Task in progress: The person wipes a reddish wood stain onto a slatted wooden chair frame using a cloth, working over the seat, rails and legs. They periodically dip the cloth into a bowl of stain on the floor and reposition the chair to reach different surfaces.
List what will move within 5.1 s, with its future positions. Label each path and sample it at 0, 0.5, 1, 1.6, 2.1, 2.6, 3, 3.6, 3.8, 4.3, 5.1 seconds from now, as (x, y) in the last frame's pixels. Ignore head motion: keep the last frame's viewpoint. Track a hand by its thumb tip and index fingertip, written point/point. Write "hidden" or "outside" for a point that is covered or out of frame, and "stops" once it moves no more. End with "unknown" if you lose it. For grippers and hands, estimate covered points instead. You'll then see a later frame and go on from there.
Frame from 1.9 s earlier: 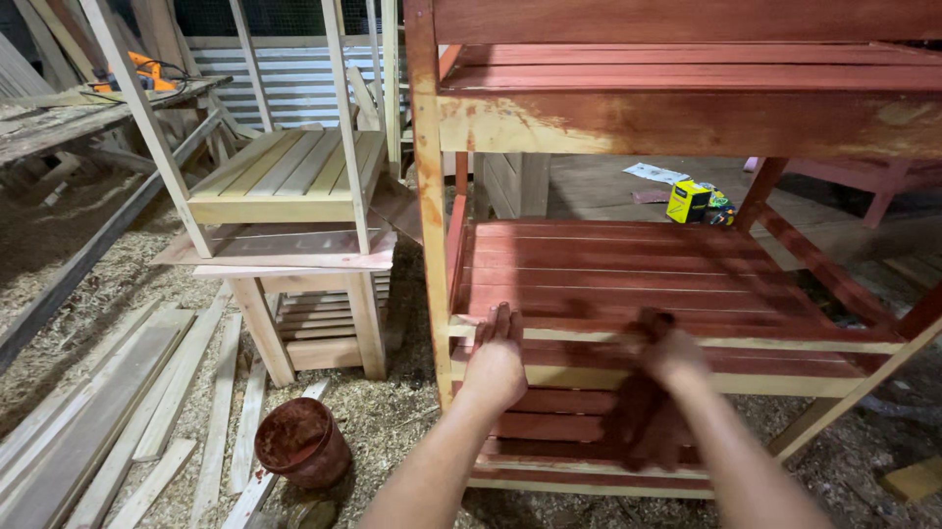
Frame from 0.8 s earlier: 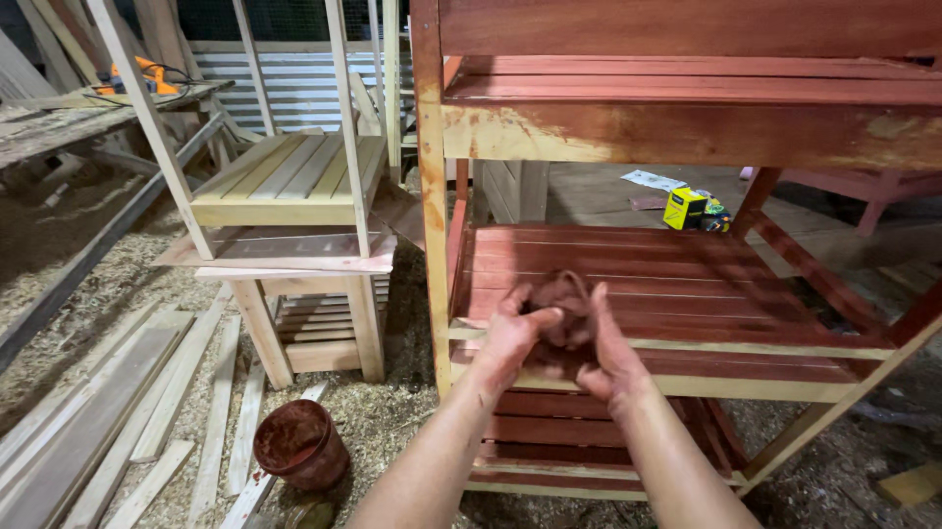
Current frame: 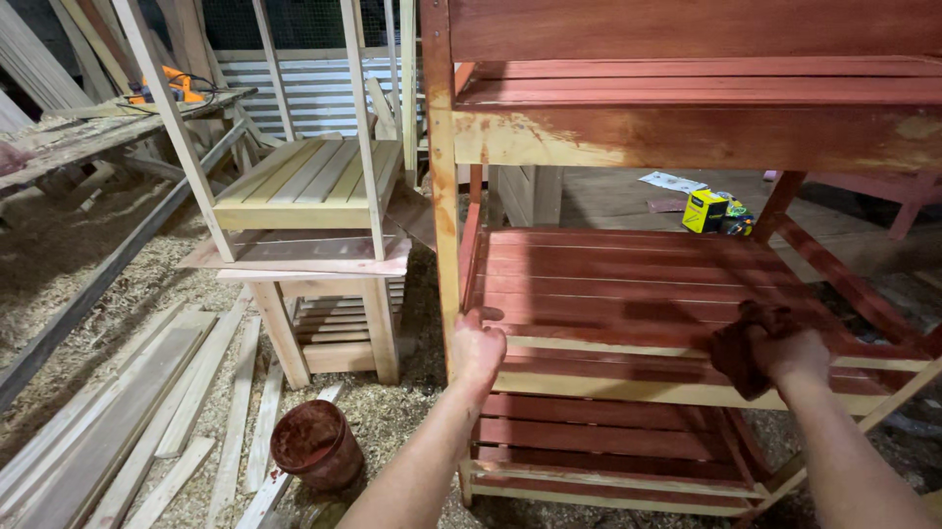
red-stained cloth: (745, 347) (603, 356) (534, 353) (584, 345) (513, 348) (509, 344) (515, 344) (495, 346) (512, 352) (531, 353) (540, 339)
left hand: (492, 329)/(496, 316) (464, 329)/(470, 319) (469, 309)/(442, 276) (468, 322)/(457, 286) (471, 306)/(465, 288) (474, 303)/(470, 293) (465, 299)/(461, 287) (465, 295)/(460, 289) (457, 294)/(451, 296) (521, 336)/(501, 319) (531, 258)/(536, 255)
right hand: (740, 322)/(762, 317) (585, 340)/(586, 323) (474, 334)/(478, 319) (585, 352)/(590, 313) (500, 332)/(508, 330) (498, 340)/(491, 324) (516, 350)/(511, 346) (492, 350)/(485, 326) (497, 333)/(505, 319) (533, 349)/(520, 312) (583, 321)/(575, 281)

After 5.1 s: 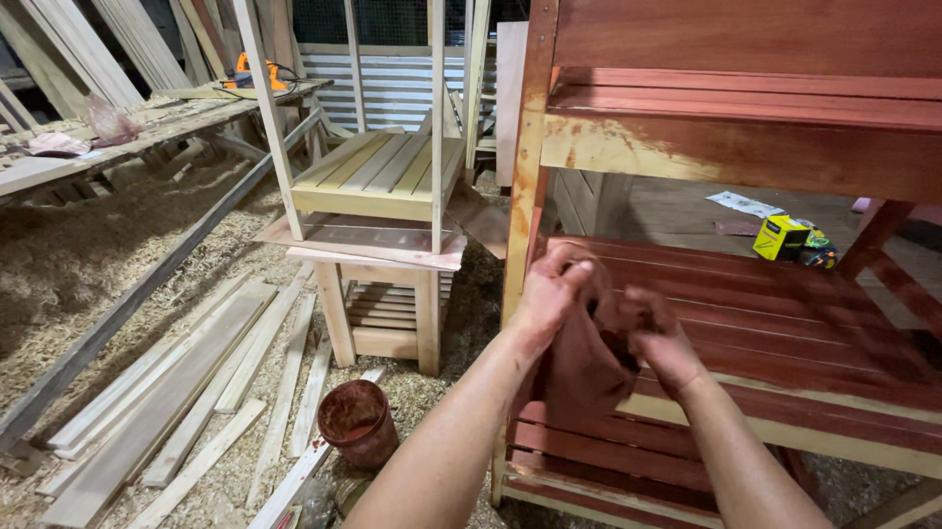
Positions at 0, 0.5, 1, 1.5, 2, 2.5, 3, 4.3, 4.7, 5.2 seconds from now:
red-stained cloth: (586, 350) (589, 350) (583, 365) (607, 335) (560, 385) (534, 390) (535, 379) (545, 315) (518, 343) (539, 306)
left hand: (589, 266)/(593, 264) (607, 271)/(610, 270) (583, 255)/(596, 250) (606, 358)/(588, 327) (567, 422)/(558, 384) (532, 431)/(536, 410) (534, 431)/(532, 424) (543, 354)/(539, 323) (517, 373)/(518, 366) (543, 338)/(541, 324)
right hand: (633, 337)/(628, 295) (635, 307)/(623, 295) (650, 260)/(620, 260) (615, 280)/(618, 257) (554, 346)/(565, 330) (521, 359)/(536, 358) (538, 382)/(525, 357) (547, 243)/(553, 220) (537, 308)/(546, 286) (557, 242)/(548, 222)

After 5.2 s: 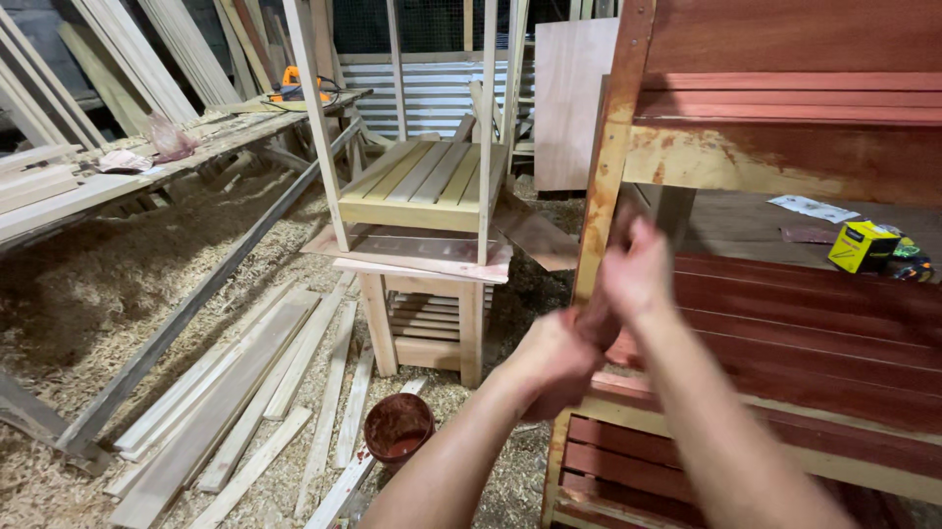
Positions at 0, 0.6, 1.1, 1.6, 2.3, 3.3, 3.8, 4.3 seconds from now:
red-stained cloth: (593, 323) (588, 393) (591, 333) (565, 390) (600, 309) (598, 311) (575, 347) (570, 402)
left hand: (600, 359)/(596, 343) (581, 425)/(579, 416) (590, 368)/(589, 356) (558, 433)/(555, 417) (604, 350)/(600, 328) (602, 348)/(598, 334) (581, 377)/(575, 378) (575, 434)/(562, 436)
right hand: (612, 255)/(602, 234) (594, 332)/(586, 310) (598, 269)/(603, 246) (582, 356)/(588, 337) (584, 235)/(595, 215) (598, 229)/(597, 217) (573, 284)/(582, 247) (569, 347)/(578, 335)

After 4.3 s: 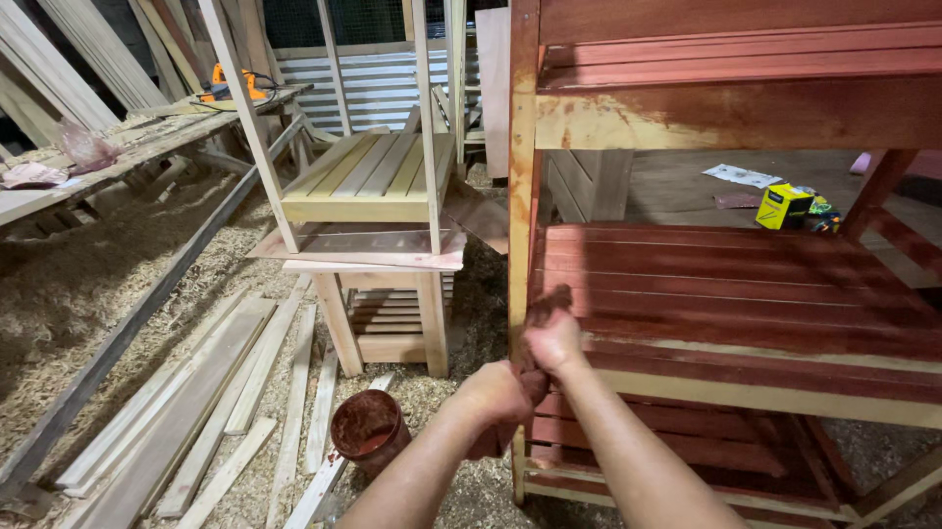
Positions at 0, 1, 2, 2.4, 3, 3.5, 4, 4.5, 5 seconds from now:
red-stained cloth: (531, 375) (586, 390) (677, 398) (821, 408) (919, 445) outside (934, 463) (832, 434) (733, 398)
left hand: (537, 402)/(525, 406) (579, 431)/(582, 426) (682, 450)/(678, 448) (836, 478)/(819, 470) (918, 493)/(909, 470) outside/(936, 482) (898, 511)/(874, 477) (804, 486)/(793, 452) (713, 407)/(705, 358)
right hand: (527, 323)/(535, 311) (587, 351)/(581, 321) (695, 362)/(683, 334) (824, 388)/(812, 352) (939, 396)/(925, 368) outside outside (881, 375)/(905, 368) (802, 381)/(830, 372)

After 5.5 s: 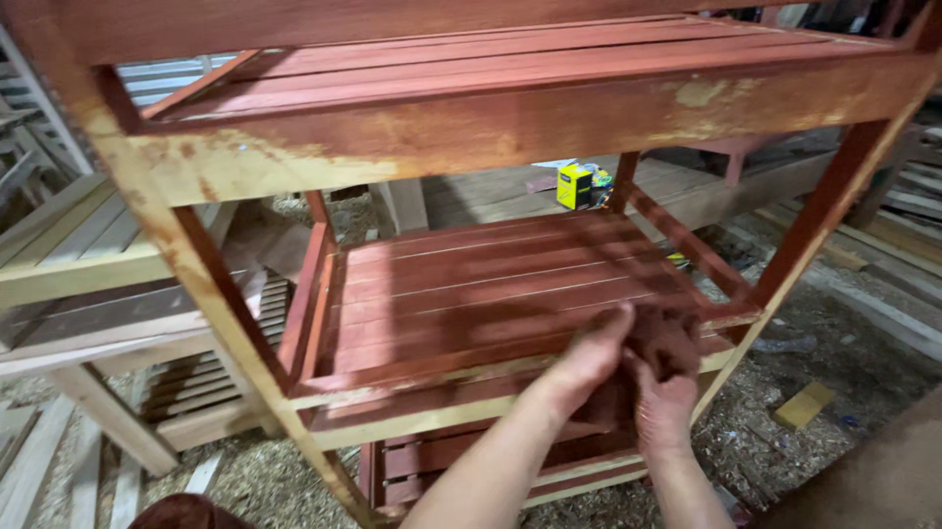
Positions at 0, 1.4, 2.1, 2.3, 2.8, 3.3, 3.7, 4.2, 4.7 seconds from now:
red-stained cloth: (651, 360) (670, 370) (725, 345) (677, 359) (720, 351) (678, 363) (702, 349) (727, 345) (650, 369)
left hand: (626, 310)/(643, 310) (643, 347)/(624, 317) (647, 355)/(625, 316) (644, 353)/(624, 317) (646, 359)/(626, 316) (640, 349)/(625, 318) (644, 348)/(627, 317) (644, 349)/(630, 319) (636, 333)/(624, 314)
right hand: (629, 356)/(650, 330) (684, 346)/(711, 337) (744, 323)/(769, 322) (701, 337)/(718, 323) (737, 326)/(747, 321) (706, 334)/(733, 333) (719, 332)/(745, 327) (759, 312)/(765, 316) (637, 340)/(638, 336)

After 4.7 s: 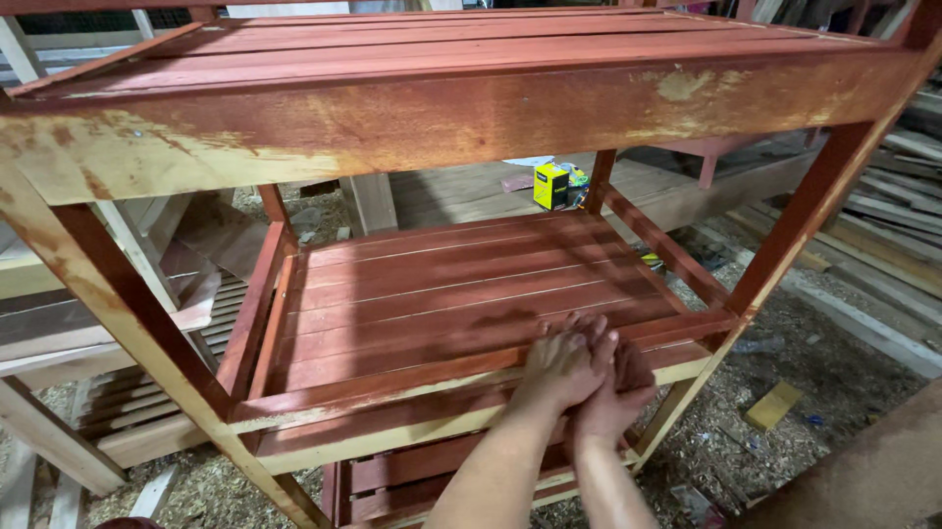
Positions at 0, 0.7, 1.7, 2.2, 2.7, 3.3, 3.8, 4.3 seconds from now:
red-stained cloth: (626, 375) (658, 363) (722, 337) (713, 370) (711, 363) (732, 384) (723, 386) (714, 387)
left hand: (612, 338)/(600, 317) (626, 349)/(606, 321) (634, 364)/(613, 324) (628, 368)/(611, 321) (635, 373)/(610, 322) (631, 382)/(612, 321) (633, 386)/(617, 325) (620, 384)/(612, 321)
right hand: (613, 345)/(614, 341) (681, 342)/(676, 343) (704, 316)/(709, 292) (769, 330)/(740, 313) (783, 302)/(775, 294) (734, 332)/(744, 304) (727, 325)/(728, 298) (715, 343)/(735, 304)

